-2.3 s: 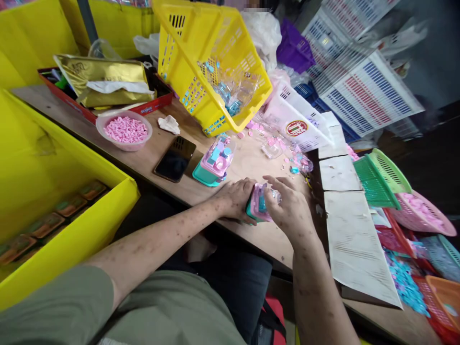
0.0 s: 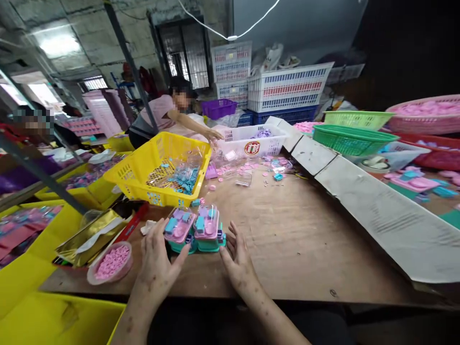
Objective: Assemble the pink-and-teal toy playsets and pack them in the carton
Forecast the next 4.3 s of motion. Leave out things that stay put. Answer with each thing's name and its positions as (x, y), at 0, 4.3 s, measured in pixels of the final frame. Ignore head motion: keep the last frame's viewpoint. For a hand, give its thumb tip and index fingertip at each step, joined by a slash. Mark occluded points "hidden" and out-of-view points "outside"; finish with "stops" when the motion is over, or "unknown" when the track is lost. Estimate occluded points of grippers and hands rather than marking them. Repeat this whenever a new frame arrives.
left hand: (185, 242)/(168, 218) (265, 238)/(266, 231)
right hand: (220, 248)/(229, 224) (280, 238)/(274, 225)

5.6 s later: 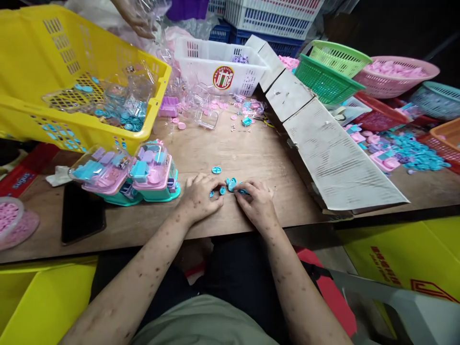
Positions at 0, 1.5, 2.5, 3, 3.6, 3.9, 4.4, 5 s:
bunch of small teal plastic pieces: (226, 187) (225, 185) (224, 184) (230, 186) (225, 184) (224, 184) (224, 183) (239, 189)
left hand: (218, 195)/(225, 188) (209, 188)/(209, 188) (205, 190)/(211, 190) (226, 183)/(226, 183) (217, 167)/(220, 166) (219, 167)/(219, 166) (217, 172)/(217, 172) (234, 186)/(236, 187)

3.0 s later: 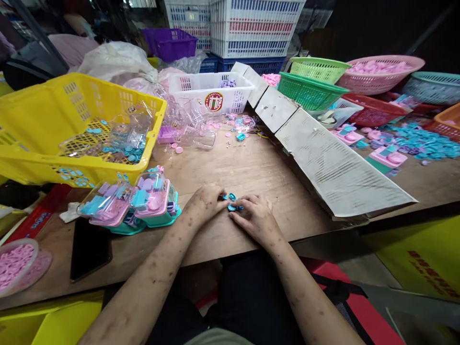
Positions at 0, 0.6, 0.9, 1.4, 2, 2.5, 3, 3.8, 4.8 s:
bunch of small teal plastic pieces: (231, 202) (225, 200) (224, 200) (224, 199) (239, 205) (241, 207) (238, 208) (242, 203) (243, 205)
left hand: (226, 199)/(226, 199) (215, 185)/(218, 183) (217, 184)/(217, 183) (216, 189)/(216, 189) (234, 202)/(236, 203) (235, 203)/(238, 200) (233, 204)/(236, 202) (236, 211)/(235, 211) (236, 214)/(231, 214)
right hand: (231, 213)/(230, 207) (231, 213)/(228, 197) (232, 211)/(228, 198) (233, 206)/(229, 203) (244, 204)/(240, 199) (244, 210)/(240, 201) (244, 209)/(240, 205) (246, 194)/(245, 193) (244, 201)/(241, 200)

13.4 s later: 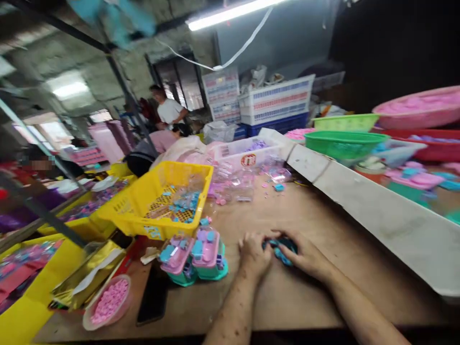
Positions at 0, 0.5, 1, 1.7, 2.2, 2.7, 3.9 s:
left hand: (267, 246)/(270, 240) (259, 249)/(268, 249) (259, 257)/(263, 250) (266, 246)/(270, 243) (270, 249)/(271, 247) (270, 251)/(268, 251) (266, 242)/(266, 241)
right hand: (277, 244)/(269, 231) (285, 237)/(274, 229) (277, 264)/(274, 258) (282, 242)/(278, 238) (283, 237)/(283, 235) (292, 224)/(291, 225) (274, 234)/(276, 234)

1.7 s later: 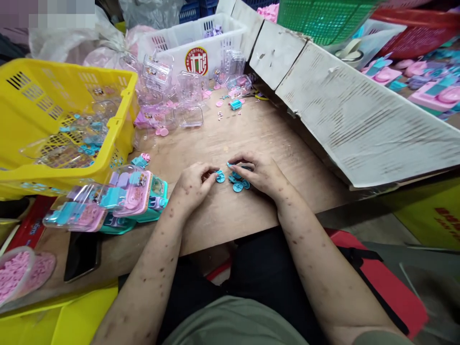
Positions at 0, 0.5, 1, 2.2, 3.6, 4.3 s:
left hand: (214, 175)/(219, 171) (219, 177)/(220, 175) (220, 179)/(217, 179) (214, 171)/(215, 170) (231, 178)/(237, 175) (231, 179)/(233, 179)
right hand: (230, 168)/(228, 165) (231, 162)/(233, 160) (243, 146)/(243, 147) (223, 161)/(227, 160) (251, 182)/(243, 180) (253, 187)/(241, 182)

